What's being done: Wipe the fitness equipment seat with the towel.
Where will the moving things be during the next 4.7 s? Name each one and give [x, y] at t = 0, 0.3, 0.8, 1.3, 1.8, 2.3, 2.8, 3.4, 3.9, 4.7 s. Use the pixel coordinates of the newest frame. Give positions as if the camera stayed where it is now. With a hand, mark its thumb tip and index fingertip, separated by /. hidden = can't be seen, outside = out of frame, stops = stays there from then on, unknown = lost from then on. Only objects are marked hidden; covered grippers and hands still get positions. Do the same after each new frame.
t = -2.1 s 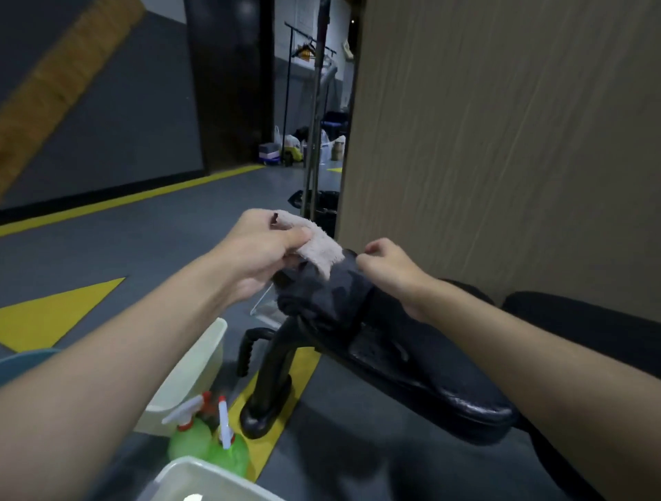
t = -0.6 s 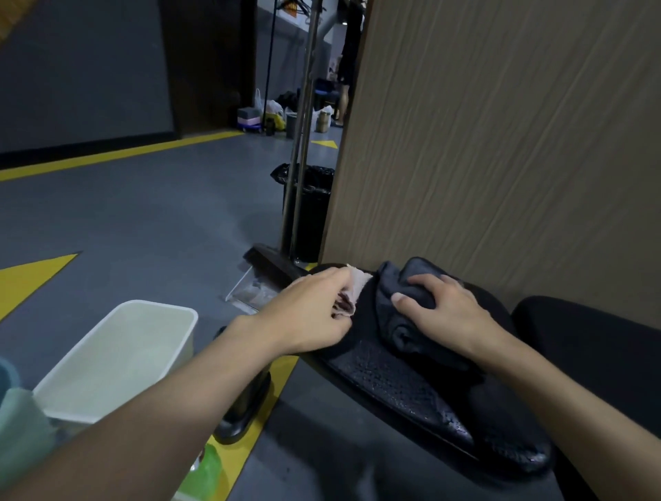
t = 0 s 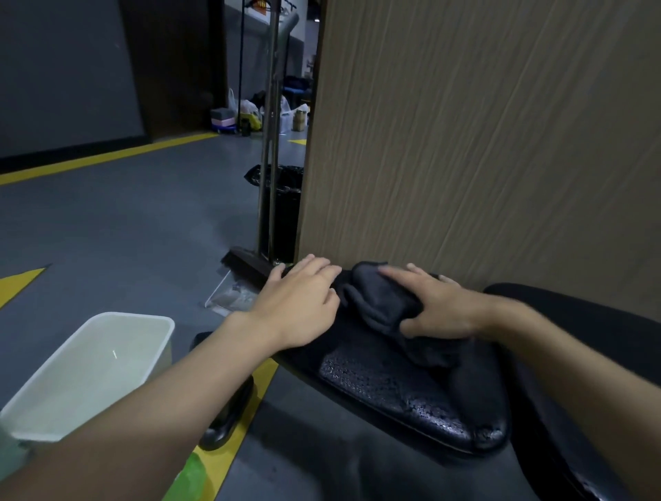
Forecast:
dark gray towel with yellow underside: [403, 310] [396, 319] [378, 283] [379, 355] [395, 347] [407, 281] [451, 385] [431, 276] [398, 284] [424, 296]
left hand: [331, 286]/[339, 264] [331, 296]/[344, 275] [321, 292]/[331, 267] [319, 279]/[332, 271] [323, 295]/[345, 276] [373, 331]/[359, 309] [341, 324]/[350, 317] [405, 371]/[361, 299] [403, 365]/[362, 296] [406, 363]/[352, 316]
right hand: [398, 331]/[378, 266] [369, 333]/[364, 282] [353, 283]/[356, 269] [344, 404]/[333, 362] [365, 377]/[357, 340] [384, 286]/[382, 268] [425, 434]/[407, 381] [410, 274]/[412, 264] [392, 296]/[371, 268] [410, 290]/[395, 273]

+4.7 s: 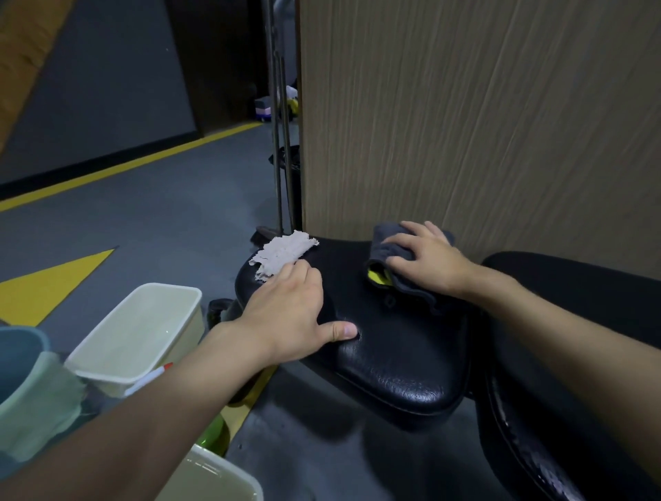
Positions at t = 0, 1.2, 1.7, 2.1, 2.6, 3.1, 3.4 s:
dark gray towel with yellow underside: [405, 263] [355, 324] [296, 329] [358, 355] [426, 351] [435, 265] [395, 247]
left hand: [361, 325]/[321, 281] [292, 335]/[305, 309] [239, 344]/[250, 319] [287, 322]/[307, 319] [361, 291]/[370, 273] [368, 293]/[366, 268] [367, 293]/[355, 277]
right hand: [385, 257]/[379, 242] [310, 360]/[321, 306] [270, 383]/[265, 346] [356, 439]/[330, 385] [409, 333]/[417, 287] [405, 240]/[397, 232] [365, 238]/[359, 243]

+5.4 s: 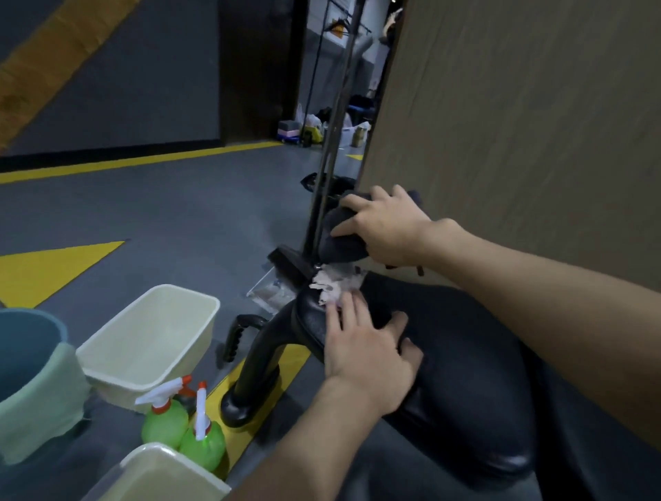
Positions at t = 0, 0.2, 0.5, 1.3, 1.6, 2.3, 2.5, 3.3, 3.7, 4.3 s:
dark gray towel with yellow underside: [362, 233] [497, 274] outside [591, 341] [621, 396] outside [652, 408] outside outside [640, 350]
left hand: [409, 336]/[399, 308] [422, 341]/[422, 304] [531, 368]/[526, 349] [558, 383]/[538, 362] [544, 372]/[534, 344] [539, 376]/[548, 368] [564, 384]/[549, 362] [556, 384]/[554, 367] [579, 385]/[578, 374] [603, 405]/[573, 364]
right hand: [366, 243]/[330, 239] [509, 282]/[462, 253] [621, 365]/[614, 344] [560, 328]/[552, 307] [580, 384]/[562, 343] [646, 500]/[622, 436] [604, 400]/[600, 357] outside/[633, 430] outside/[651, 481] [602, 339]/[598, 315]

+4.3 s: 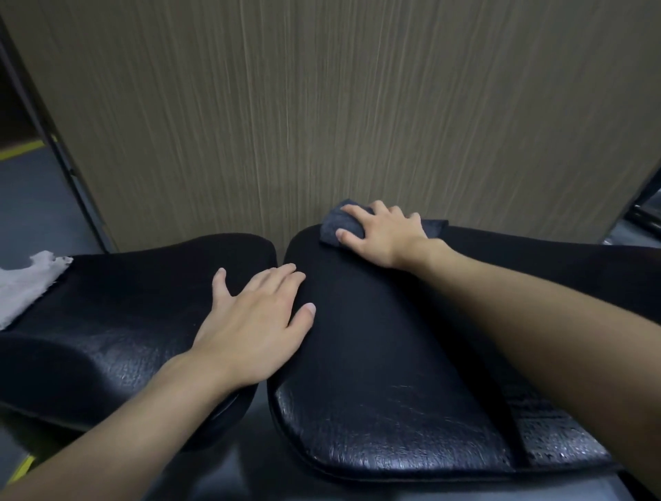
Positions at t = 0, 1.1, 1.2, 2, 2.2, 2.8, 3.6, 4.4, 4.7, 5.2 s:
dark gray towel with yellow underside: [374, 227] [432, 353] [427, 314] [440, 305] [484, 391] [446, 272] [476, 320] [472, 278] [458, 235] [505, 279]
left hand: [311, 298]/[302, 268] [330, 282]/[337, 264] [338, 284]/[337, 268] [341, 296]/[336, 269] [342, 299]/[335, 277] [376, 303]/[366, 273] [373, 305]/[365, 274] [413, 308]/[400, 285] [505, 341]/[469, 303] [475, 340]/[455, 320]
right hand: [339, 231]/[345, 209] [389, 373]/[376, 308] [387, 325]/[378, 273] [405, 316]/[393, 268] [444, 418]/[419, 335] [415, 281]/[405, 244] [438, 332]/[427, 281] [444, 288]/[431, 249] [431, 241]/[425, 216] [483, 296]/[457, 255]

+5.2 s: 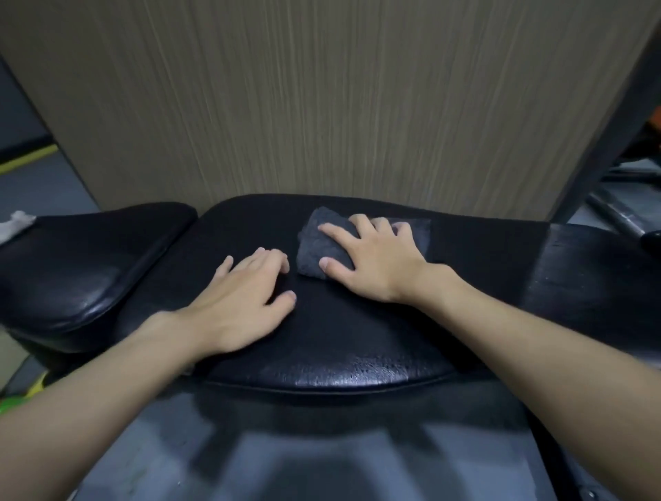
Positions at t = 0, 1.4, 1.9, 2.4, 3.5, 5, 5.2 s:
dark gray towel with yellow underside: [358, 245] [392, 226] [406, 318] [424, 216] [459, 274] [499, 232] [499, 220]
left hand: [293, 291]/[288, 276] [341, 322]/[326, 254] [320, 283]/[333, 244] [373, 322]/[358, 255] [380, 286]/[379, 238] [447, 339]/[423, 256] [446, 339]/[424, 254]
right hand: [323, 257]/[323, 222] [356, 234]/[360, 205] [370, 341]/[365, 269] [390, 215]/[395, 192] [421, 282]/[417, 239] [464, 232]/[465, 205] [460, 216]/[466, 196]

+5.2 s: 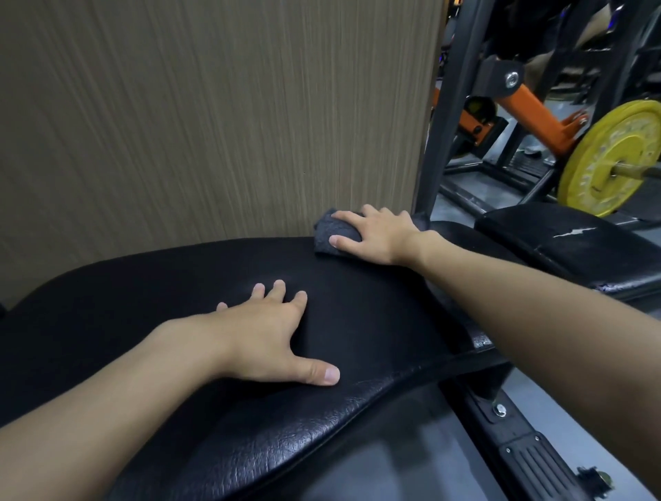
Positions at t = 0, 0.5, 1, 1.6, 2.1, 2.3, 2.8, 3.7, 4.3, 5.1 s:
dark gray towel with yellow underside: [367, 233] [414, 317] [399, 273] [406, 255] [446, 313] [431, 259] [434, 236] [459, 253] [399, 242] [116, 280]
left hand: [337, 379]/[303, 287] [339, 377]/[301, 287] [366, 380]/[327, 285] [365, 374]/[328, 277] [392, 360]/[348, 271] [391, 362]/[352, 272] [388, 357]/[354, 267] [382, 346]/[355, 274] [267, 327]/[259, 282] outside
right hand: [331, 238]/[335, 216] [388, 340]/[370, 284] [376, 288]/[364, 251] [379, 266]/[369, 236] [435, 330]/[412, 275] [407, 266]/[397, 234] [406, 240]/[403, 217] [433, 251]/[447, 217] [362, 238]/[383, 211] [56, 293]/[89, 249]

